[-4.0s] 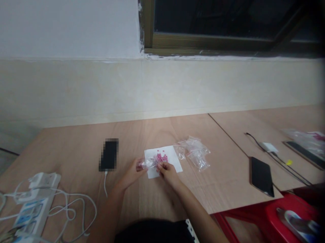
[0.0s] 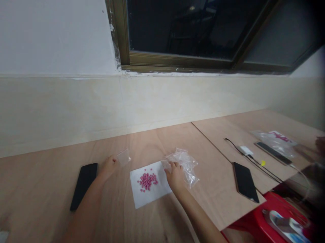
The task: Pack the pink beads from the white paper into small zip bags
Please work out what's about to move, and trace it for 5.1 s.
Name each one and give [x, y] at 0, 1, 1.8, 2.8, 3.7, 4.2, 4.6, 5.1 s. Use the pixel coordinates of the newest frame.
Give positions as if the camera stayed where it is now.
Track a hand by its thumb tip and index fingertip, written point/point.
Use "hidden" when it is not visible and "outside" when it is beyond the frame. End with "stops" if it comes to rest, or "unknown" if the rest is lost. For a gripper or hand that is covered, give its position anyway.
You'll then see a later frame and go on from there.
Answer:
small clear zip bag: [123, 158] [123, 161] [144, 153] [154, 152] [127, 205] [129, 216] [129, 204] [127, 202]
left hand: [121, 161]/[122, 162] [120, 187]/[123, 178] [124, 188]/[127, 187] [122, 201]/[123, 203] [135, 221]/[124, 229] [126, 219]/[119, 225] [124, 213]/[130, 195] [131, 208]/[132, 194]
right hand: [168, 169]/[167, 163] [171, 170]/[171, 164] [147, 165]/[144, 160] [155, 155]/[154, 152] [131, 216]/[132, 222] [137, 220]/[136, 223] [134, 216]/[136, 222] [149, 186]/[148, 193]

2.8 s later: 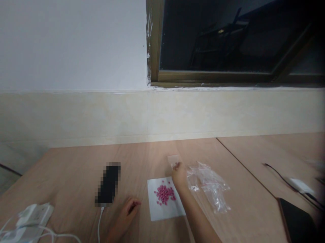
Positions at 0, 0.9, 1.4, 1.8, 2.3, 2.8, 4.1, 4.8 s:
small clear zip bag: [174, 162] [145, 210] [146, 221] [146, 209] [145, 207] [145, 208] [152, 205] [151, 205]
left hand: [139, 204]/[140, 207] [151, 229]/[141, 233] [143, 223]/[137, 227] [142, 217]/[148, 201] [149, 214]/[150, 200] [148, 218]/[148, 203] [154, 215]/[153, 198] [151, 216]/[152, 200]
right hand: [174, 165]/[174, 163] [148, 222]/[149, 228] [154, 229]/[153, 231] [151, 222]/[153, 229] [167, 197]/[165, 203] [177, 196]/[176, 197] [177, 197]/[176, 198] [175, 200]/[173, 201]

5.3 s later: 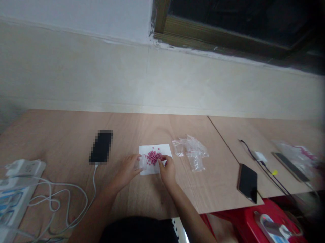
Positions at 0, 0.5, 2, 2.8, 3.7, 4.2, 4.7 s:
small clear zip bag: [141, 162] [142, 164] [142, 161] [143, 161] [141, 162] [144, 169] [144, 171]
left hand: [141, 169]/[142, 158] [140, 171]/[143, 160] [140, 166]/[142, 156] [142, 168]/[144, 158] [143, 167]/[143, 158] [139, 165]/[139, 162] [144, 170]/[141, 176]
right hand: [159, 160]/[158, 158] [152, 161]/[151, 161] [150, 153]/[147, 154] [152, 157]/[151, 159] [147, 162]/[145, 158] [152, 164]/[152, 167] [146, 169]/[147, 172]

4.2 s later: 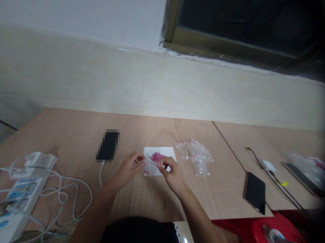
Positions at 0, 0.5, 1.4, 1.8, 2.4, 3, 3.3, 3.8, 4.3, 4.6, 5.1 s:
small clear zip bag: [149, 167] [150, 170] [147, 175] [149, 173] [147, 169] [141, 178] [137, 148] [138, 139] stops
small clear zip bag: hidden hidden hidden hidden hidden hidden hidden hidden hidden [191, 136] [152, 158]
left hand: [145, 164]/[145, 161] [150, 168]/[147, 174] [147, 167]/[144, 173] [149, 169]/[144, 175] [141, 166]/[139, 171] [139, 169]/[138, 175] [136, 143]/[133, 147] [131, 130]/[131, 131] [136, 144]/[136, 144] [140, 147]/[140, 147] [149, 159]/[145, 164]
right hand: [157, 163]/[157, 167] [152, 167]/[153, 170] [154, 166]/[155, 169] [152, 170]/[153, 171] [150, 170]/[150, 168] [144, 167]/[146, 173] [183, 144]/[182, 140] [194, 148]/[191, 144] [191, 146]/[189, 144] [195, 142]/[191, 135] [157, 169]/[151, 160]

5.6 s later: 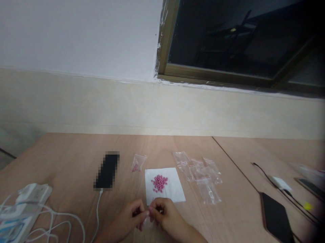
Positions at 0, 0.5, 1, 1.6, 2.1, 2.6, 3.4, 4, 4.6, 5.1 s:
small clear zip bag: [148, 216] [145, 208] [149, 198] [142, 193] [150, 190] [145, 195] [151, 192] [144, 192] [146, 191] [143, 188]
left hand: [150, 212]/[143, 219] [142, 210]/[148, 200] [150, 208]/[150, 190] [145, 202]/[144, 187] [150, 200]/[149, 184] [148, 203]/[147, 188] [150, 202]/[151, 187] [146, 200]/[147, 186] [151, 199]/[148, 182] [149, 197]/[147, 179]
right hand: [148, 208]/[151, 217] [152, 218]/[154, 224] [160, 190]/[157, 199] [172, 179]/[167, 178] [164, 182]/[162, 182] [172, 185]/[168, 182] [159, 189]/[156, 190] [170, 183]/[167, 184] [170, 182]/[168, 176] [168, 179]/[165, 178]

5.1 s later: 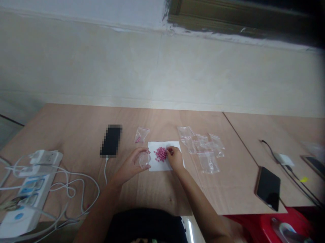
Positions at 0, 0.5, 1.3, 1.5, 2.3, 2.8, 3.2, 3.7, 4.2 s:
left hand: [149, 166]/[147, 151] [149, 169]/[147, 154] [148, 169]/[145, 157] [148, 168]/[145, 157] [147, 169]/[145, 158] [150, 165]/[148, 153] [148, 170]/[146, 158] [149, 165]/[147, 153] [150, 166]/[148, 156]
right hand: [168, 151]/[166, 150] [171, 149]/[168, 150] [173, 155]/[170, 152] [172, 153]/[169, 154] [170, 154]/[167, 154] [164, 153]/[161, 150] [168, 149]/[166, 151] [170, 151]/[166, 147] [154, 158]/[151, 156]

